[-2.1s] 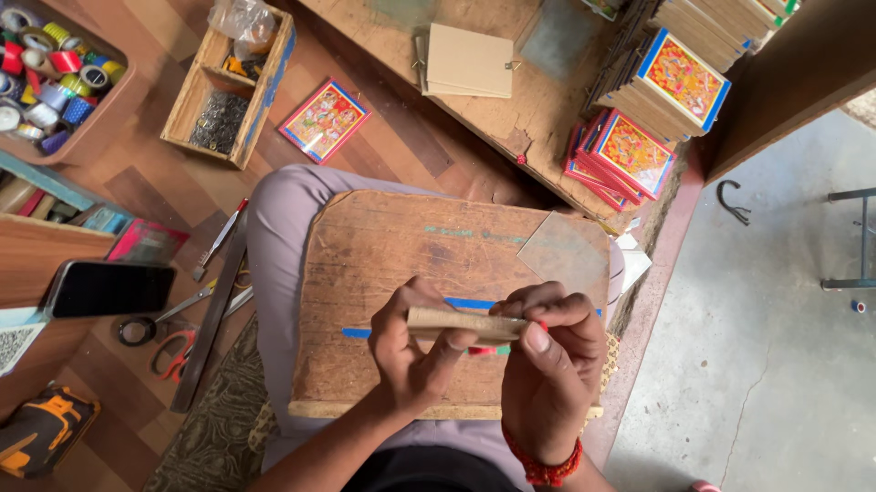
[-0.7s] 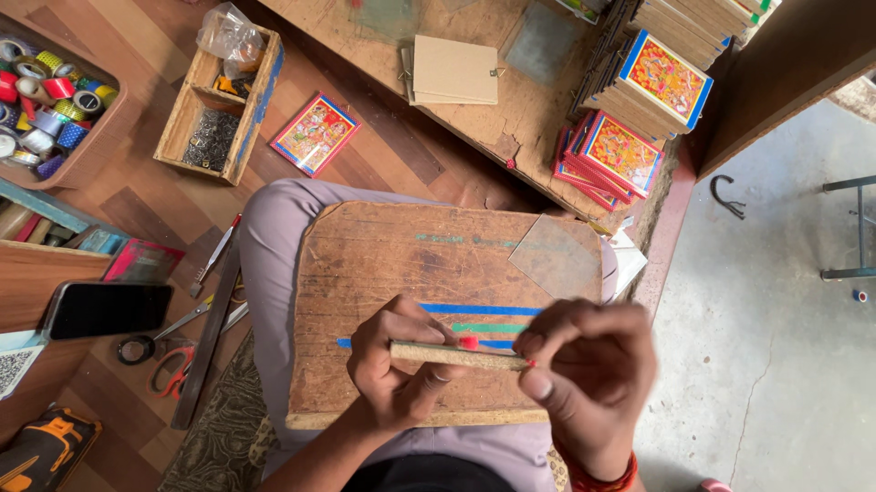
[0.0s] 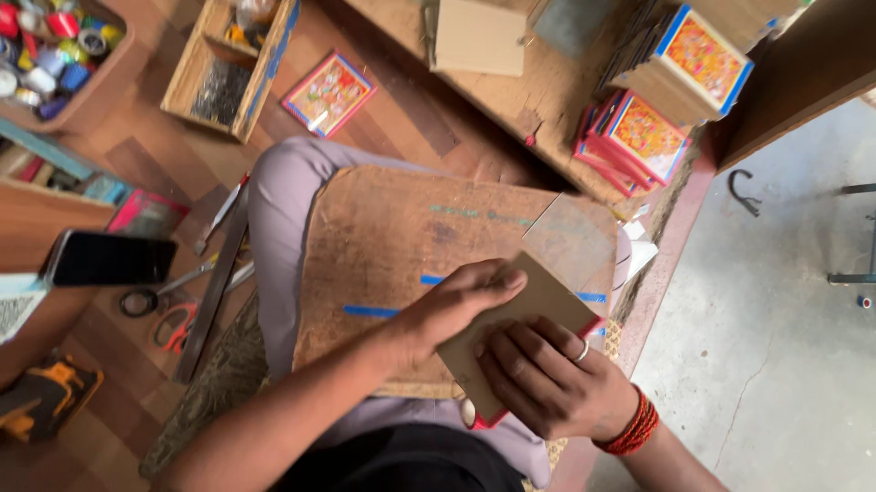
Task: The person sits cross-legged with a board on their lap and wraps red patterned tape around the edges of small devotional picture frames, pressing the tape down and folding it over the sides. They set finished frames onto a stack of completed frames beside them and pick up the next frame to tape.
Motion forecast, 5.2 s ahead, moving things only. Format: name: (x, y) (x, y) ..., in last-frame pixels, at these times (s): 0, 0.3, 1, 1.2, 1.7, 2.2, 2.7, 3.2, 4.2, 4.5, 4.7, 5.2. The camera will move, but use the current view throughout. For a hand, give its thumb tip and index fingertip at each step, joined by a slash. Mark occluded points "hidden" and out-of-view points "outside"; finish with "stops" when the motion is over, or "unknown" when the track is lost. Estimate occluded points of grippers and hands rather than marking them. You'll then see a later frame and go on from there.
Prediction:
small green-bordered devotional picture frame: (517, 338) (518, 346) (518, 306) (514, 298) (514, 345) (504, 340) (505, 327) (525, 338) (449, 359) (452, 365) (456, 364) (473, 318)
roll of red dotted tape: (475, 414) (520, 384) (530, 330) (525, 338) (497, 305) (487, 287) (425, 224) (440, 239) (429, 266) (430, 269) (434, 269) (423, 238)
left hand: (514, 271)/(534, 280) (477, 325)/(506, 326) (516, 396)/(502, 343) (518, 355)/(496, 340) (484, 311)/(486, 315) (482, 379)/(511, 260) (447, 235)/(445, 188) (497, 269)/(462, 195) (471, 299)/(454, 229) (472, 302)/(454, 233) (477, 306)/(459, 234) (477, 271)/(443, 193)
right hand: (517, 373)/(490, 347) (548, 370)/(528, 336) (526, 343)/(535, 328) (534, 343)/(541, 324) (479, 342)/(497, 338) (476, 328)/(496, 331) (492, 320)/(509, 302) (516, 331)/(535, 312) (511, 356)/(504, 327) (509, 374)/(504, 312) (489, 348)/(485, 292) (489, 324)/(522, 254)

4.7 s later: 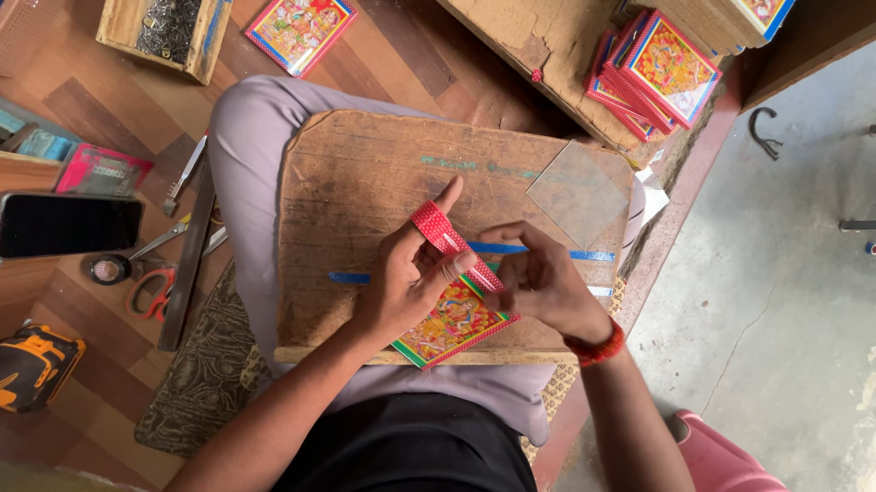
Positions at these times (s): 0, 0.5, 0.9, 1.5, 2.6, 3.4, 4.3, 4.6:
small green-bordered devotional picture frame: (453, 317) (471, 273) (488, 218) (478, 220) (495, 255) (511, 259) (514, 263) (517, 254)
roll of red dotted tape: (430, 220) (417, 187) (402, 151) (392, 164) (424, 167) (442, 168) (444, 171) (452, 160)
left hand: (475, 259)/(456, 181) (476, 223)/(439, 134) (476, 185)/(420, 99) (467, 181)/(404, 105) (494, 211)/(460, 122) (513, 213)/(479, 124) (514, 217)/(481, 130) (523, 208)/(486, 117)
right hand: (487, 301)/(483, 242) (487, 278)/(524, 203) (482, 229)/(535, 183) (533, 249)/(537, 226) (563, 249)/(536, 236) (565, 257)/(553, 239) (567, 248)/(536, 232) (583, 234)/(572, 222)

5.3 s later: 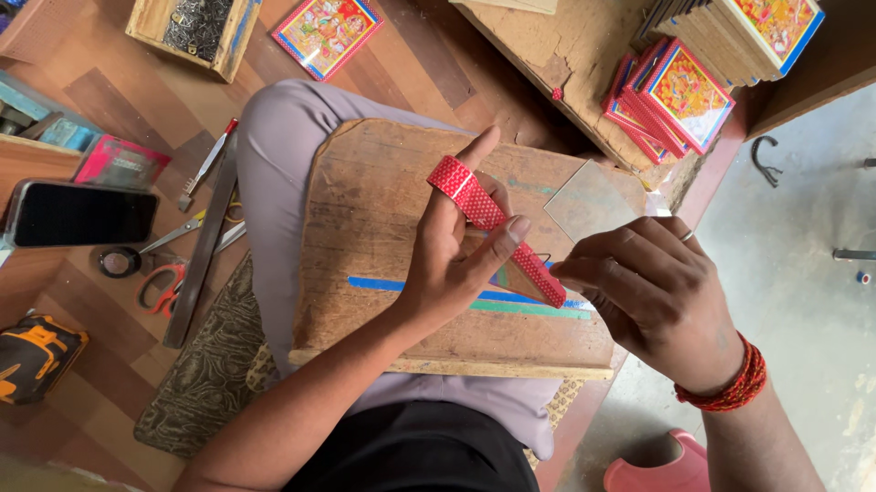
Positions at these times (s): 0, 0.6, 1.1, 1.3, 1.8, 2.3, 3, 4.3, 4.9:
small green-bordered devotional picture frame: (521, 273) (516, 274) (510, 271) (492, 268) (488, 263) (485, 258) (500, 253) (498, 298) (499, 303)
roll of red dotted tape: (450, 178) (442, 181) (411, 204) (400, 204) (387, 202) (400, 205) (412, 216) (424, 294) (425, 297)
left hand: (525, 226)/(489, 133) (514, 232)/(478, 139) (499, 236)/(441, 149) (483, 238)/(429, 153) (466, 228)/(418, 152) (475, 238)/(430, 156) (484, 256)/(418, 157) (497, 332)/(453, 236) (494, 341)/(461, 241)
right hand: (587, 289)/(568, 270) (589, 262)/(571, 247) (553, 303)/(572, 273) (516, 288)/(528, 273) (499, 288)/(517, 269) (484, 258)/(492, 244) (509, 261)/(534, 241) (511, 326)/(539, 315) (509, 335)/(528, 313)

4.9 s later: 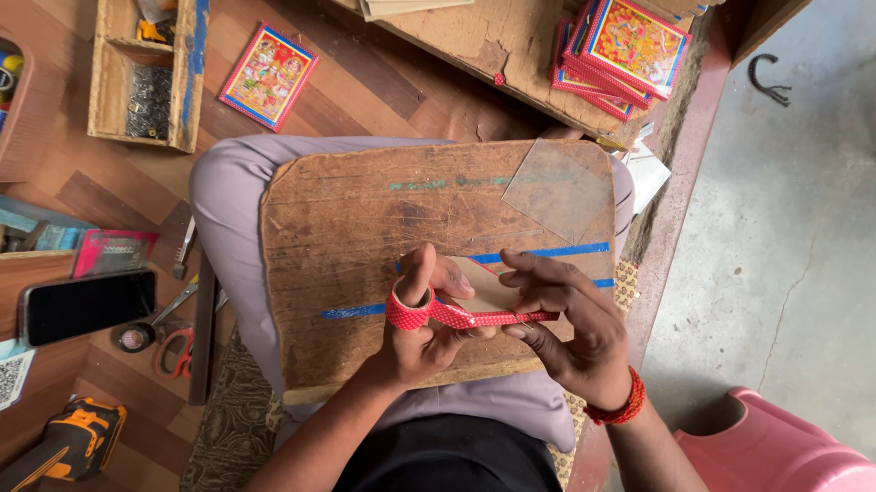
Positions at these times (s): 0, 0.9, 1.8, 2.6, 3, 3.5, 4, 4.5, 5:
small green-bordered devotional picture frame: (486, 298) (459, 225) (476, 233) (472, 245) (471, 245) (474, 235) (432, 205) (424, 195) (442, 192)
roll of red dotted tape: (408, 307) (342, 150) (382, 165) (385, 167) (385, 167) (376, 174) (324, 175) (320, 174) (332, 175)
left hand: (493, 336)/(427, 244) (384, 163)/(345, 107) (439, 174)/(382, 107) (439, 174)/(378, 112) (438, 176)/(383, 112) (421, 177)/(370, 117) (406, 176)/(317, 118) (395, 169)/(303, 120) (401, 172)/(324, 122)
right hand: (504, 327)/(519, 302) (501, 254)/(515, 243) (518, 266)/(530, 257) (544, 241)/(534, 227) (522, 244)/(506, 195) (476, 203)/(482, 206) (431, 193)/(439, 185) (429, 226)/(434, 171) (467, 226)/(479, 175)

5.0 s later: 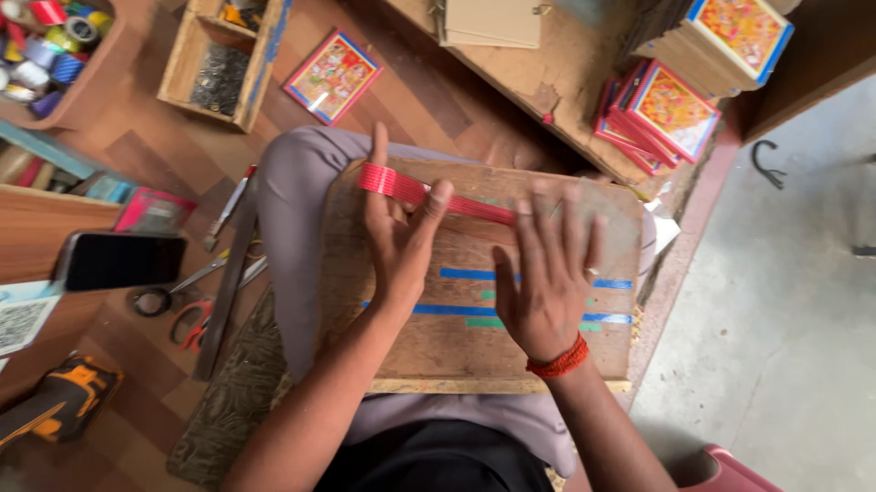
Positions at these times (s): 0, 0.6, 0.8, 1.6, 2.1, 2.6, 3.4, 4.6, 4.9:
small green-bordered devotional picture frame: (479, 212) (458, 233) (460, 226) (477, 236) (498, 264) (501, 263) (485, 318) (502, 238) (511, 221)
roll of red dotted tape: (378, 179) (372, 205) (371, 202) (386, 170) (451, 155) (435, 168) (472, 235) (399, 174) (417, 159)
left hand: (445, 187)/(378, 129) (440, 229)/(371, 157) (439, 228)/(369, 155) (452, 213)/(405, 114) (495, 184)/(467, 96) (497, 203)/(451, 114) (515, 265)/(491, 185) (487, 214)/(398, 116) (499, 188)/(422, 103)
right hand: (497, 248)/(519, 202) (450, 234)/(427, 205) (467, 238)/(452, 210) (501, 273)/(517, 268) (494, 281)/(504, 265) (501, 283)/(512, 267) (547, 304)/(530, 294) (505, 254)/(565, 194) (519, 236)/(508, 202)

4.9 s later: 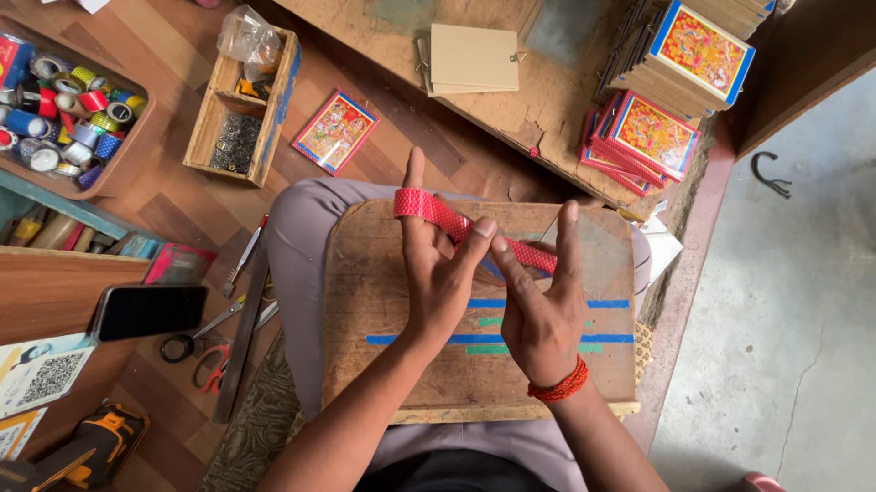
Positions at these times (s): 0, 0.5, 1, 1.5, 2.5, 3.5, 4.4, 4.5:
small green-bordered devotional picture frame: (504, 254) (510, 264) (506, 299) (522, 300) (529, 303) (527, 293) (519, 311) (519, 318)
roll of red dotted tape: (412, 204) (421, 197) (425, 218) (445, 220) (454, 219) (432, 266) (445, 280) (440, 291)
left hand: (489, 224)/(413, 154) (499, 223)/(421, 145) (504, 281)/(443, 176) (527, 281)/(445, 160) (537, 286)/(445, 161) (541, 271)/(409, 205) (524, 321)/(446, 226) (521, 328)/(443, 238)
right hand: (514, 267)/(498, 236) (561, 288)/(567, 274) (525, 275)/(519, 237) (562, 275)/(518, 259) (551, 277)/(521, 264) (582, 268)/(574, 247) (542, 323)/(523, 291) (540, 332)/(524, 305)

